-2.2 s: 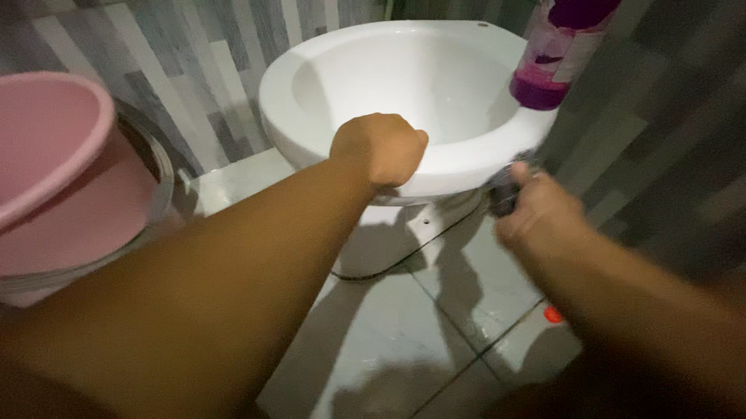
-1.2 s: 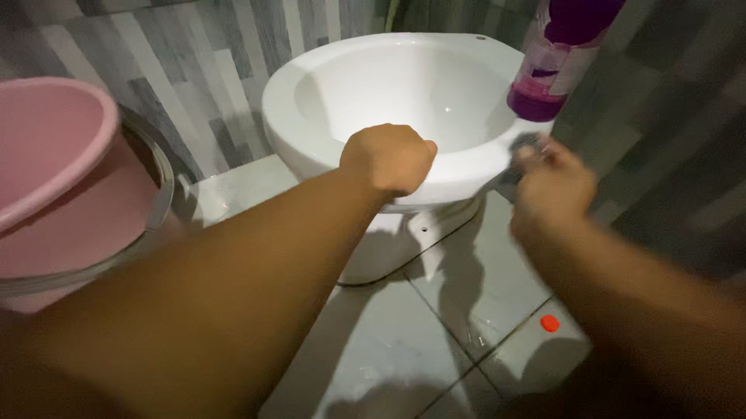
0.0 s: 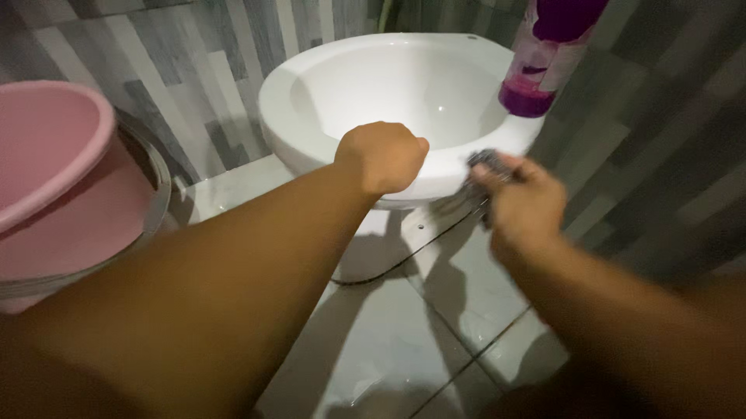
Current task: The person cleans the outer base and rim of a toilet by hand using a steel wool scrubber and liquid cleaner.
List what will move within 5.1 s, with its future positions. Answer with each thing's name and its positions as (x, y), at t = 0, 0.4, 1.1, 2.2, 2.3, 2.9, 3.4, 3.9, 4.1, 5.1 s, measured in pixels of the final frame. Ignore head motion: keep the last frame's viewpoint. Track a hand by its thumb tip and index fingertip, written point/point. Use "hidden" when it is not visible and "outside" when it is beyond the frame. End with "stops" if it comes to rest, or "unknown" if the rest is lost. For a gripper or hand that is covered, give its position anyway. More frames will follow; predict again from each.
steel wool scrubber: (485, 172) (486, 175) (464, 179) (471, 149) (438, 157) (503, 145) (477, 163) (445, 174) (469, 164) (415, 178)
left hand: (397, 157)/(398, 163) (396, 158)/(399, 163) (401, 156)/(402, 161) (396, 155)/(393, 160) (397, 155)/(397, 160) (386, 159)/(390, 162) (386, 162)/(390, 162) (387, 158)/(388, 160) (387, 155)/(386, 159) (419, 209)/(424, 159)
right hand: (483, 175)/(490, 162) (490, 169)/(496, 157) (461, 180)/(470, 168) (475, 154)/(474, 137) (443, 171)/(441, 154) (501, 150)/(495, 132) (477, 183)/(469, 149) (449, 194)/(438, 160) (469, 188)/(456, 154) (437, 128)/(420, 130)

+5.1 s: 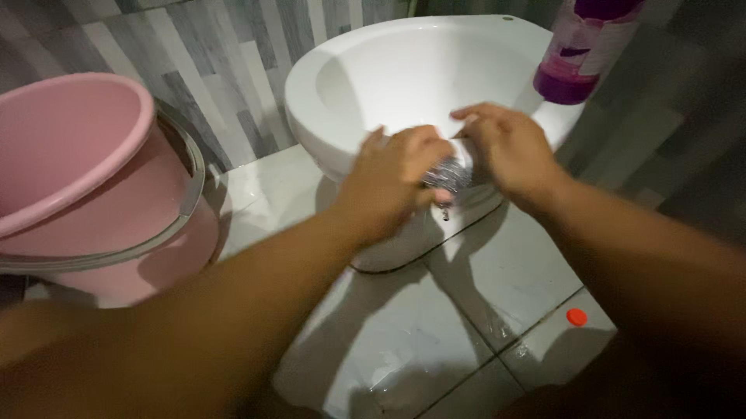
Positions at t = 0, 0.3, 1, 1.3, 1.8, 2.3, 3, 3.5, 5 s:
steel wool scrubber: (448, 171) (391, 152) (394, 159) (353, 124) (366, 157) (355, 146) (396, 155) (392, 151) (454, 165)
left hand: (451, 204)/(459, 151) (397, 143)/(389, 139) (400, 153)/(398, 137) (344, 121)/(348, 112) (383, 178)/(401, 136) (374, 172)/(387, 132) (408, 187)/(420, 141) (404, 183)/(411, 137) (456, 192)/(461, 157)
right hand: (473, 120)/(454, 122) (453, 128)/(445, 151) (452, 122)/(445, 141) (449, 122)/(449, 151) (459, 121)/(450, 144) (457, 120)/(453, 139) (459, 121)/(450, 140) (486, 105)/(473, 123) (461, 124)/(454, 145)

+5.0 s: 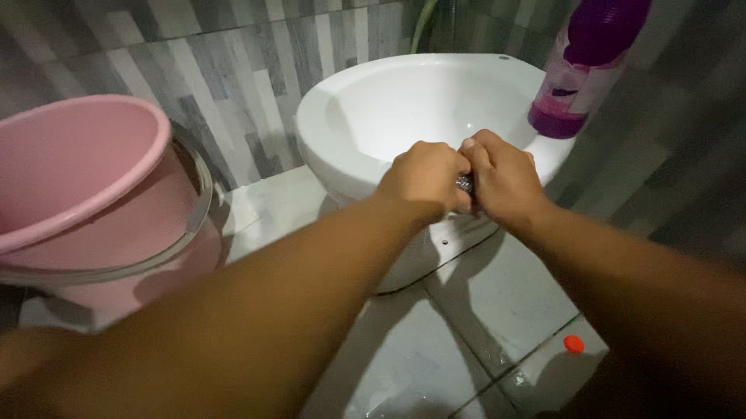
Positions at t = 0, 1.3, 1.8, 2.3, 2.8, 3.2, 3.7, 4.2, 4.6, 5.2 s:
steel wool scrubber: (464, 184) (462, 180) (473, 177) (445, 174) (443, 173) (467, 175) (498, 181) (488, 183) (484, 183) (483, 186)
left hand: (466, 209)/(471, 176) (465, 207)/(469, 166) (467, 198)/(467, 175) (452, 207)/(456, 165) (453, 206)/(452, 162) (480, 204)/(475, 165) (499, 205)/(495, 172) (489, 208)/(485, 177) (482, 207)/(477, 181) (480, 208)/(483, 177)
right hand: (472, 145)/(464, 165) (486, 130)/(474, 146) (482, 139)/(473, 152) (496, 137)/(486, 151) (521, 139)/(521, 160) (519, 145)/(517, 156) (519, 135)/(510, 156) (496, 146)/(493, 174) (490, 148)/(489, 173) (491, 147)/(485, 172)

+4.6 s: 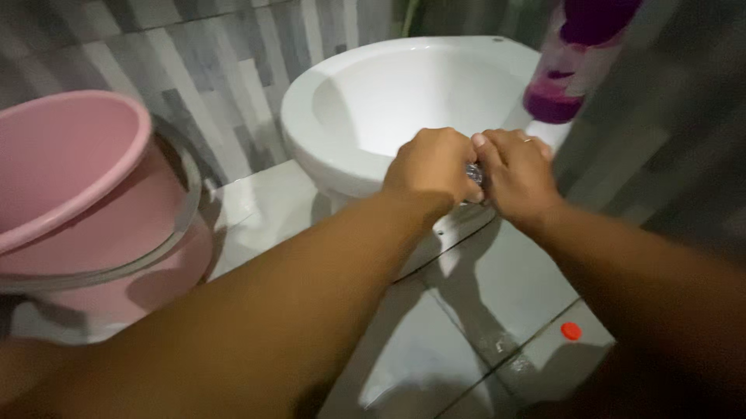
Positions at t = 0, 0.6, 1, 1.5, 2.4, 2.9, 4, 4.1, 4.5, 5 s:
steel wool scrubber: (473, 173) (472, 176) (473, 175) (474, 176) (383, 162) (400, 166) (415, 176) (382, 173) (304, 137) (346, 155)
left hand: (472, 198)/(466, 171) (470, 199)/(472, 167) (474, 205)/(471, 168) (470, 198)/(467, 175) (395, 199)/(404, 154) (406, 197)/(421, 156) (418, 210)/(439, 165) (387, 204)/(408, 167) (318, 123)/(311, 101) (356, 158)/(314, 148)
right hand: (479, 137)/(478, 162) (480, 135)/(474, 162) (484, 135)/(477, 138) (486, 139)/(481, 144) (501, 124)/(494, 130) (494, 128)/(494, 134) (455, 139)/(462, 136) (462, 138)/(468, 139) (461, 140)/(469, 139) (439, 148)/(446, 153)

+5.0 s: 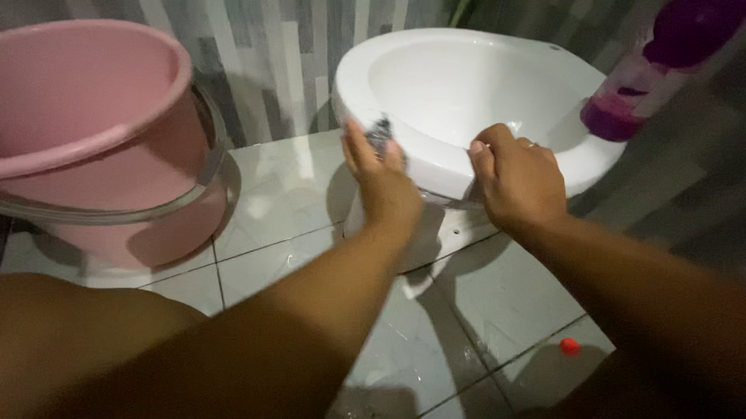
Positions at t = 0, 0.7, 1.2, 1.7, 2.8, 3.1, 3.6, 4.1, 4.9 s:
steel wool scrubber: (378, 136) (336, 73) (355, 75) (485, 168) (517, 218) (526, 223) (512, 224) (525, 229) (510, 221)
left hand: (388, 141)/(344, 123) (332, 73)/(330, 93) (359, 88)/(334, 77) (496, 114)/(497, 137) (469, 212)/(456, 189) (469, 213)/(465, 185) (471, 212)/(479, 167) (470, 215)/(479, 167) (473, 209)/(482, 166)
right hand: (479, 144)/(483, 150) (476, 149)/(476, 156) (469, 167)/(469, 169) (518, 129)/(489, 122) (528, 199)/(541, 206) (536, 195)/(545, 203) (529, 201)/(538, 206) (535, 198)/(547, 207) (528, 198)/(541, 208)

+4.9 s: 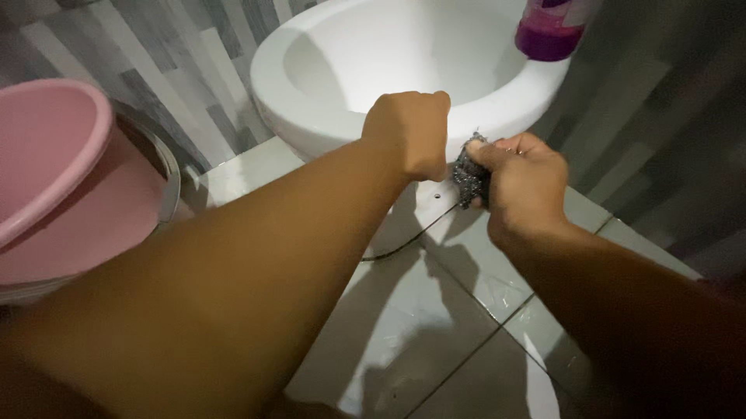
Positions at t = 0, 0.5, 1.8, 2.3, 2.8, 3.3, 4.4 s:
steel wool scrubber: (471, 172) (518, 163) (457, 179) (496, 168) (464, 175) (501, 165) (503, 164)
left hand: (432, 170)/(431, 124) (481, 117)/(430, 138) (424, 172)/(428, 126) (421, 175)/(425, 123) (424, 167)/(429, 124) (419, 174)/(426, 127) (417, 170)/(424, 126)
right hand: (482, 144)/(497, 151) (524, 136)/(535, 143) (477, 150)/(488, 155) (502, 134)/(507, 142) (485, 142)/(499, 147) (502, 136)/(512, 142) (511, 141)/(517, 145)

